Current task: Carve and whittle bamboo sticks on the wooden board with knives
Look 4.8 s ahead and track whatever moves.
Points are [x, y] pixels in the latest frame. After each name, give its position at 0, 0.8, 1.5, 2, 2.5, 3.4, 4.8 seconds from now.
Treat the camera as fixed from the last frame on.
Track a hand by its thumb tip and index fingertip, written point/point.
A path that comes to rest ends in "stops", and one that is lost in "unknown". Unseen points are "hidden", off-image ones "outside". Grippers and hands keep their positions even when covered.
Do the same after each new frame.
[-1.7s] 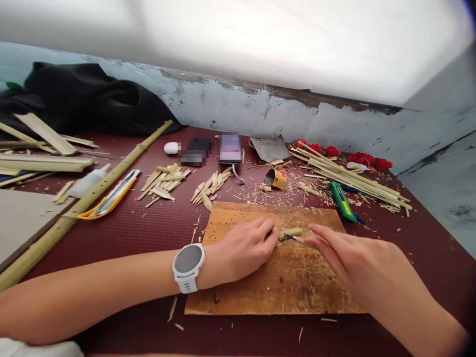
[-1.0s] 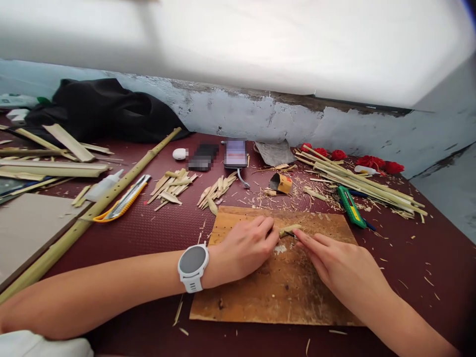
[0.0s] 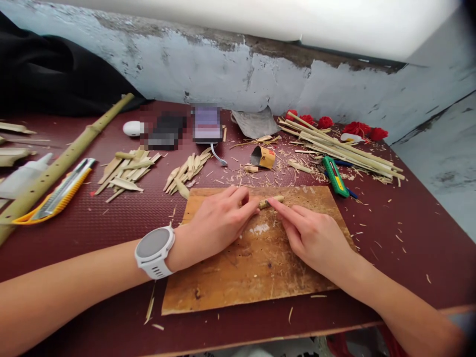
short bamboo stick: [263, 203] [263, 202] [262, 201] [261, 200] [262, 200] [261, 200] [265, 193]
left hand: [256, 212]/[259, 204] [256, 211]/[258, 204] [254, 209]/[256, 204] [254, 209]/[255, 205] [253, 209]/[255, 206] [252, 209]/[255, 205] [259, 200]/[257, 199]
right hand: [286, 219]/[270, 200] [283, 225]/[266, 203] [285, 222]/[268, 202] [282, 221]/[265, 202] [283, 227]/[266, 207] [284, 225]/[266, 204] [292, 212]/[288, 191]

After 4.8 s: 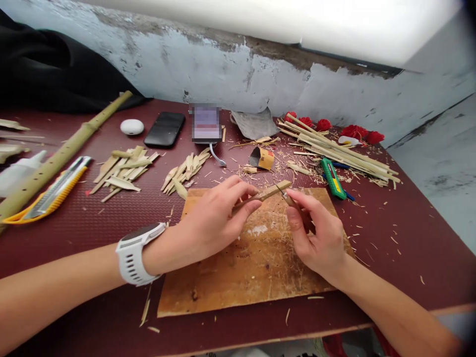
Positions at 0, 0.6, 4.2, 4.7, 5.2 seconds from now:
short bamboo stick: [264, 194] [269, 190] hidden hidden [242, 210]
wooden-handled carving knife: [289, 199] [287, 206] [277, 225] stops
white charger adapter: hidden hidden [441, 354] outside outside
white USB cable: hidden hidden outside [405, 350] outside
left hand: [257, 201]/[256, 200] [270, 206]/[262, 200] unknown
right hand: [291, 213]/[287, 193] [291, 217]/[287, 201] outside [436, 356]/outside outside

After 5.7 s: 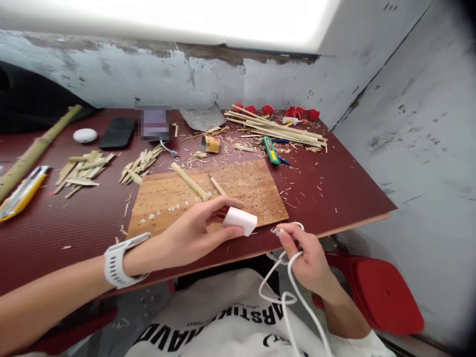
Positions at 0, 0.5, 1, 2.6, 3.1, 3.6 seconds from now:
white charger adapter: [240, 221] [216, 237] [236, 217] [401, 260] [394, 265] [380, 273]
white USB cable: [285, 283] [248, 285] [245, 282] [248, 275] [268, 265] [254, 263]
left hand: [243, 233]/[247, 213] [248, 255]/[258, 235] [249, 232]/[252, 207] [235, 232]/[257, 225] [244, 239]/[272, 227] [244, 243]/[270, 234]
right hand: [279, 239]/[273, 234] [262, 236]/[256, 222] [274, 226]/[275, 209] [404, 256]/[408, 250] unknown

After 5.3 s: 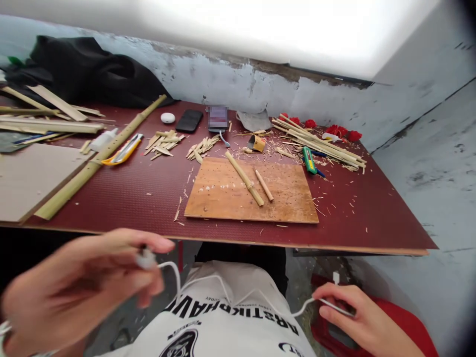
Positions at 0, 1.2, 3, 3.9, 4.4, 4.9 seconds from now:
white USB cable: [234, 299] [229, 243] [238, 229] [236, 226] [247, 223] [263, 214]
light blue power bank: [218, 129] [223, 125] [205, 118] [215, 177] [217, 179] [214, 187]
smartphone with lit screen: [218, 116] [223, 110] hidden [183, 103] stops
right hand: [323, 311]/[315, 298] [248, 234]/[253, 245] [260, 216]/[250, 198] [258, 207]/[254, 195] [263, 180]/[257, 171] [261, 173]/[247, 170]

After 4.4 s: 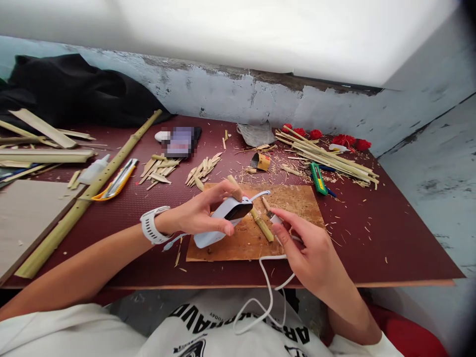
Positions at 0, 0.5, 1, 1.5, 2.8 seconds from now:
white USB cable: [262, 296] [282, 288] [290, 287] [295, 281] [289, 286]
light blue power bank: [222, 220] [219, 234] [211, 244] [209, 246] [240, 236]
left hand: [234, 234]/[239, 203] [230, 238]/[244, 211] [224, 238]/[242, 218] [231, 245]/[245, 219] [248, 248]/[255, 224]
right hand: [276, 230]/[268, 214] [274, 224]/[258, 219] [270, 231]/[253, 235] [267, 239]/[254, 239] [261, 225]/[253, 221]

